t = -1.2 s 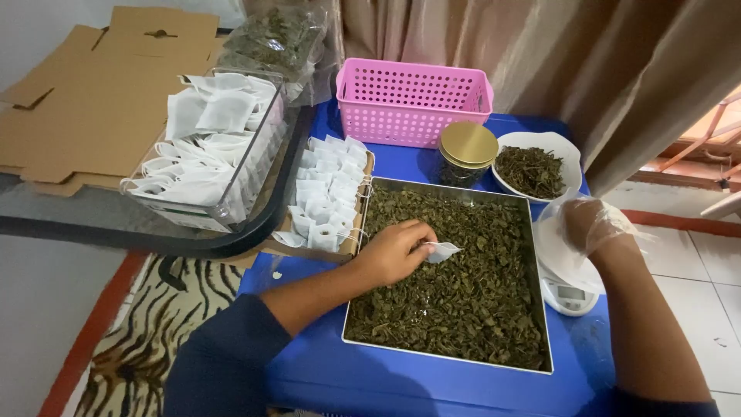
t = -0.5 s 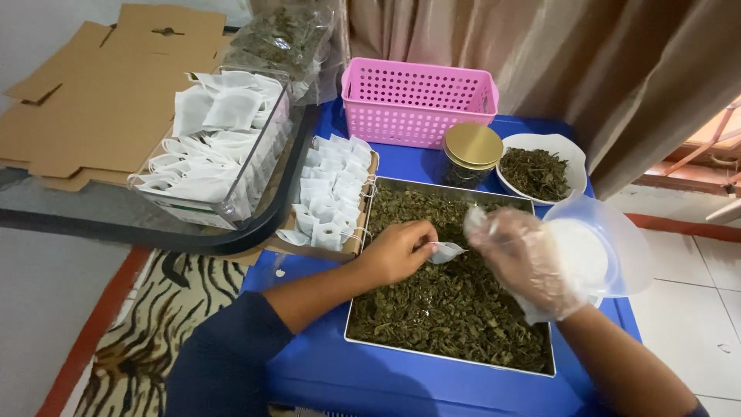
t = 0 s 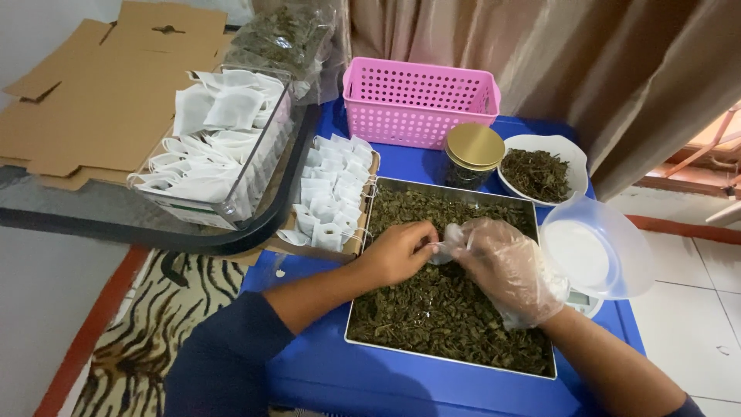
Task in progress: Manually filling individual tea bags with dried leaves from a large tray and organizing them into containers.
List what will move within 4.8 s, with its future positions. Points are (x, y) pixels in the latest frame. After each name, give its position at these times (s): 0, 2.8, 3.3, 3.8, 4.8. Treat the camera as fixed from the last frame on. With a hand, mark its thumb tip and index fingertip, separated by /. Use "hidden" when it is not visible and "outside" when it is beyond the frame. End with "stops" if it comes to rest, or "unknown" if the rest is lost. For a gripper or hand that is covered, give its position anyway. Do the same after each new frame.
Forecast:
left hand: (432, 247)/(432, 246) (224, 255)/(215, 235) (254, 268)/(247, 252) (256, 233)/(251, 218) (434, 309)/(434, 265)
right hand: (448, 251)/(471, 256) (318, 158)/(322, 168) (353, 192)/(369, 192) (424, 230)/(426, 218) (452, 258)/(448, 246)

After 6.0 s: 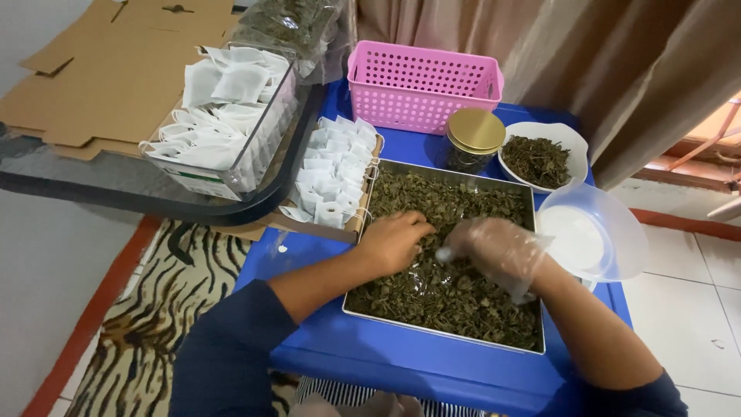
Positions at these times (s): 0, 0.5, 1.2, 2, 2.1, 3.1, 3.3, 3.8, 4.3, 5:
translucent plastic bowl: (589, 234) (589, 234) (589, 234) (589, 234) (589, 234) (534, 172) (562, 200) (537, 199) (494, 178) (478, 117)
left hand: (420, 248)/(429, 231) (424, 242)/(430, 231) (436, 231)/(439, 210) (432, 235)/(421, 245) (432, 235)/(421, 244) (432, 248)/(432, 247) (432, 248)/(431, 246) (432, 248)/(432, 246) (431, 250)/(426, 249) (429, 239)/(428, 241)
right hand: (445, 254)/(442, 258) (467, 253)/(469, 262) (449, 219)/(456, 219) (501, 226)/(485, 211) (521, 223)/(507, 201) (505, 208)/(509, 216) (518, 232)/(521, 225) (494, 239)/(492, 237) (499, 220)/(467, 217) (457, 155)/(462, 150)

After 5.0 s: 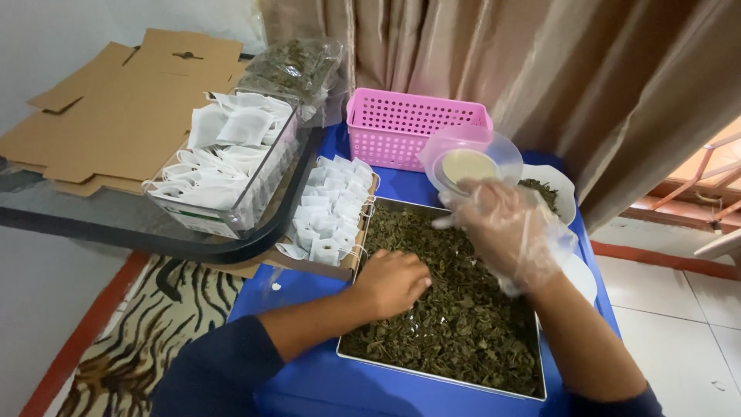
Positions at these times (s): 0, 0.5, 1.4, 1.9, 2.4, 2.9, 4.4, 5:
left hand: (426, 280)/(424, 282) (419, 267)/(415, 273) (419, 280)/(420, 272) (420, 286)/(422, 261) (420, 277)/(424, 257) (423, 269)/(428, 266) (439, 272)/(437, 260) (439, 272)/(435, 266)
right hand: (452, 201)/(457, 195) (436, 261)/(449, 268) (461, 256)/(468, 258) (444, 280)/(437, 276) (434, 248)/(440, 249) (438, 291)/(434, 291) (441, 261)/(445, 257) (437, 270)/(440, 262)

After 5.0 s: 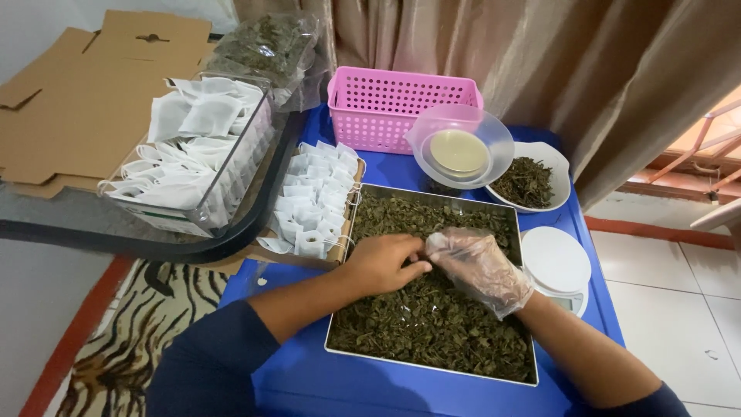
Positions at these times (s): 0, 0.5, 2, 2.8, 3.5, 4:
left hand: (426, 261)/(423, 254) (419, 267)/(419, 266) (410, 247)/(416, 244) (410, 240)/(417, 234) (416, 247)/(413, 228) (411, 250)/(416, 232)
right hand: (424, 258)/(427, 250) (469, 176)/(481, 183) (438, 265)/(431, 269) (421, 247)/(421, 241) (420, 236)/(424, 230) (466, 165)/(473, 158)

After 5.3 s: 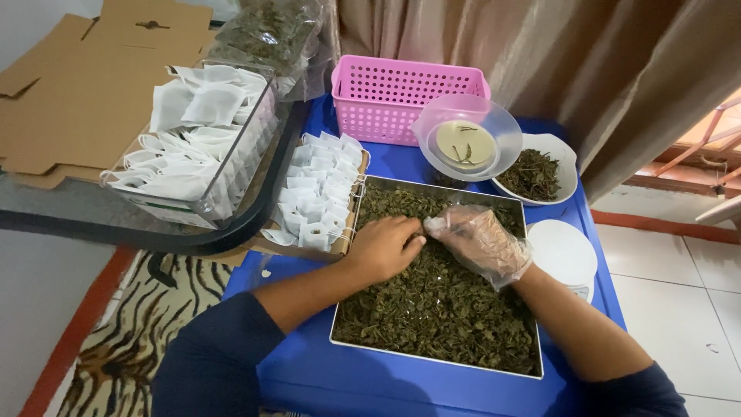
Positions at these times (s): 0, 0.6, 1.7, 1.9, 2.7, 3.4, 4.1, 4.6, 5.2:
left hand: (422, 237)/(413, 243) (420, 244)/(421, 238) (408, 208)/(417, 205) (407, 208)/(416, 204) (408, 207)/(416, 205) (407, 208)/(415, 205) (410, 213)/(416, 207) (405, 115)/(390, 102) (404, 82)/(387, 91)
right hand: (429, 233)/(431, 224) (450, 200)/(457, 192) (418, 269)/(415, 258) (419, 253)/(425, 241) (465, 176)/(468, 187) (457, 154)/(469, 176) (475, 163)/(484, 180) (481, 167)/(493, 179) (494, 155)/(514, 186)

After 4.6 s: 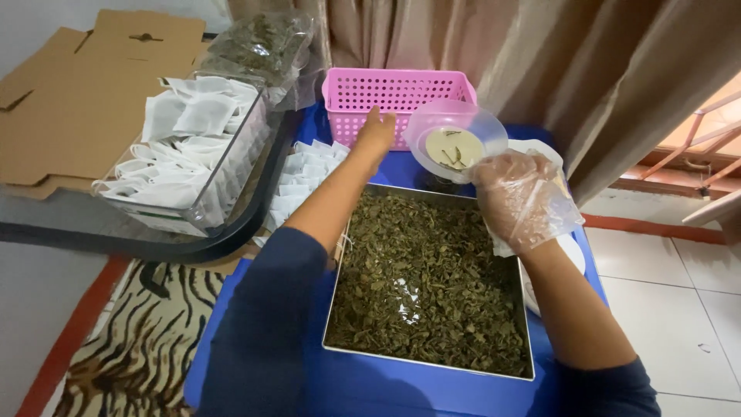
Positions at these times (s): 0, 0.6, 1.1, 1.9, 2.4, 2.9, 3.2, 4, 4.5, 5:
left hand: (394, 123)/(380, 111) (393, 92)/(377, 101) (412, 110)/(404, 112) (425, 119)/(408, 125) (425, 119)/(402, 125) (417, 151)/(399, 126) (415, 207)/(405, 167) (416, 226)/(428, 214) (419, 297)/(423, 254) (407, 255)/(416, 236)
right hand: (467, 173)/(480, 184) (479, 161)/(499, 190) (484, 158)/(493, 183) (476, 140)/(495, 119) (471, 150)/(484, 129) (480, 165)/(489, 146) (461, 218)/(468, 200) (450, 170)/(442, 178) (432, 287)/(419, 245) (450, 261)/(433, 242)

